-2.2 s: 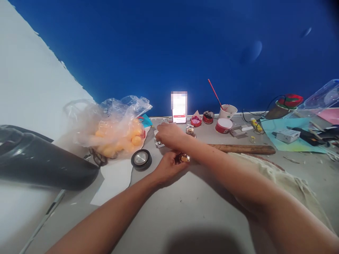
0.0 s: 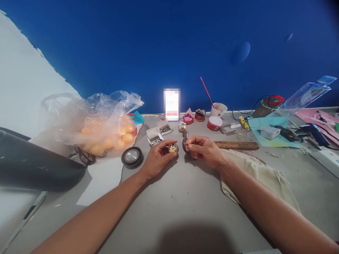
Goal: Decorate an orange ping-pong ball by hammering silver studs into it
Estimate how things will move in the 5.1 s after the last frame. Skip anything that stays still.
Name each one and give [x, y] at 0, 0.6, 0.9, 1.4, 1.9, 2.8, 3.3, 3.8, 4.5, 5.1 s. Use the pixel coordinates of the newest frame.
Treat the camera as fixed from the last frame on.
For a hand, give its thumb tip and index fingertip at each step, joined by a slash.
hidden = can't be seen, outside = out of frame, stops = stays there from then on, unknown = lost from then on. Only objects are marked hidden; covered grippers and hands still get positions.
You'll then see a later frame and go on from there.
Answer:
studded orange ping-pong ball: [173, 148] [175, 147] [177, 148] [177, 150] [178, 152] [177, 152] [177, 153] [179, 154] [177, 153] [173, 151]
left hand: [179, 153]/[177, 143] [179, 152]/[176, 141] [180, 153]/[178, 143] [182, 157]/[177, 146] [184, 159]/[178, 148] [184, 160]/[177, 149] [183, 158]/[178, 149] [186, 162]/[180, 151] [183, 156]/[182, 149] [180, 154]/[179, 147]
right hand: [187, 146]/[188, 146] [185, 149]/[185, 149] [184, 151]/[184, 149] [183, 151]/[183, 152] [182, 152]/[183, 153] [183, 154]/[184, 155] [183, 153]/[184, 156] [181, 154]/[187, 155] [183, 158]/[185, 159] [197, 148]/[194, 142]

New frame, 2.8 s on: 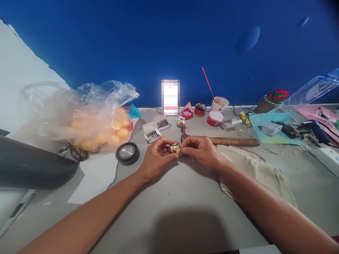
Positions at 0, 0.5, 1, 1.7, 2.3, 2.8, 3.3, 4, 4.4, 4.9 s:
claw hammer with wooden handle: [220, 141] [220, 141] [220, 141] [220, 141] [221, 141] [214, 143] [206, 143] [209, 140] [207, 140] [211, 139]
left hand: [182, 157]/[175, 146] [181, 155]/[176, 145] [184, 159]/[178, 148] [181, 153]/[180, 145] [177, 150]/[177, 143] [174, 151]/[174, 140] [177, 153]/[177, 152] [174, 155]/[173, 153] [174, 156]/[175, 154] [179, 156]/[180, 150]
right hand: [181, 150]/[182, 152] [181, 150]/[181, 152] [179, 151]/[185, 152] [181, 154]/[183, 156] [196, 144]/[192, 138] [193, 139]/[195, 135] [185, 147]/[191, 144] [187, 145]/[192, 142] stops

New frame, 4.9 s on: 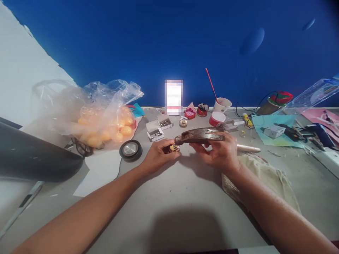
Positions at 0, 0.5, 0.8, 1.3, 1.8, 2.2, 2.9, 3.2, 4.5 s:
claw hammer with wooden handle: [213, 138] [209, 141] [209, 142] [209, 140] [213, 136] [210, 139] [209, 139] [219, 141] [220, 144]
right hand: [190, 143]/[194, 140] [190, 144]/[194, 141] [188, 146]/[194, 143] [191, 142]/[194, 139] [192, 142]/[193, 138] [191, 143]/[193, 140] [191, 143]/[195, 142] [196, 139]/[196, 136] [156, 131]/[155, 133]

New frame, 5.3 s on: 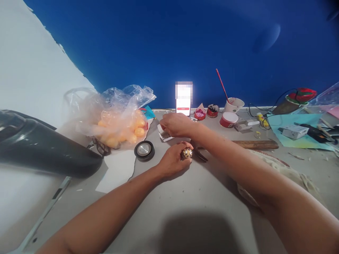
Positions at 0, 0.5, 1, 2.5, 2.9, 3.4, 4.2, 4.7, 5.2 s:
right hand: [167, 129]/[165, 130] [167, 129]/[164, 129] [195, 143]/[194, 143] [190, 147]/[191, 148] [190, 148]/[191, 150] [191, 148]/[191, 150] [190, 149]/[195, 150] stops

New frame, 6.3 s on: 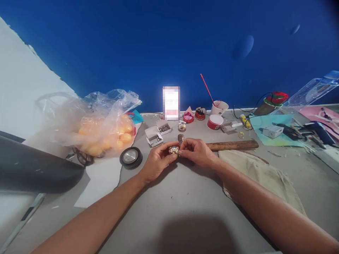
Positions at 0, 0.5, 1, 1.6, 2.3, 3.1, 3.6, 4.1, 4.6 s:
claw hammer with wooden handle: [218, 146] [218, 146] [208, 142] [207, 141] [206, 140] [207, 138] [205, 142] [211, 137] [204, 144]
studded orange ping-pong ball: [174, 151] [165, 146] [168, 148] [171, 148] [172, 149] [171, 148] [171, 149] [170, 144] [171, 149]
left hand: [178, 152]/[179, 144] [172, 151]/[173, 140] [175, 152]/[173, 142] [176, 155]/[178, 147] [178, 156]/[178, 146] [178, 154]/[176, 146] [178, 154]/[174, 146] [172, 144]/[170, 138] [178, 153]/[177, 144]
right hand: [178, 152]/[182, 154] [194, 152]/[191, 147] [188, 143]/[192, 138] [188, 143]/[193, 139] [189, 142]/[193, 139] [189, 143]/[192, 138] [187, 145]/[191, 140] [193, 138]/[197, 135] [186, 144]/[189, 140]

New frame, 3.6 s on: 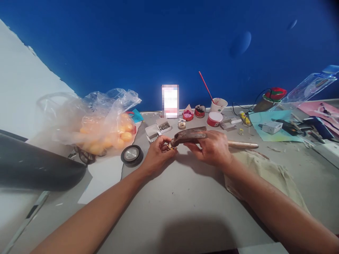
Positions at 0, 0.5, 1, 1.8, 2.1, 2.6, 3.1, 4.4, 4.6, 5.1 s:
claw hammer with wooden handle: [204, 138] [210, 132] [203, 139] [222, 138] [219, 141] [218, 146] [218, 145] [221, 145] stops
studded orange ping-pong ball: [172, 146] [170, 141] [171, 146] [170, 144] [165, 147] [164, 146] [176, 152] [182, 160] [179, 156] [175, 148]
left hand: [178, 151]/[174, 143] [172, 141]/[170, 135] [178, 150]/[177, 141] [173, 145]/[174, 139] [167, 139]/[171, 151] [167, 138]/[173, 140] [181, 156]/[180, 147] [187, 165]/[186, 157] [184, 161]/[183, 151] [178, 151]/[177, 139]
right hand: [187, 141]/[191, 137] [192, 135]/[197, 131] [186, 141]/[189, 137] [191, 139]/[194, 137] [189, 144]/[191, 141] [187, 143]/[187, 144] [188, 143]/[188, 143] [155, 135]/[154, 136] [163, 129]/[160, 131] [187, 141]/[190, 143]

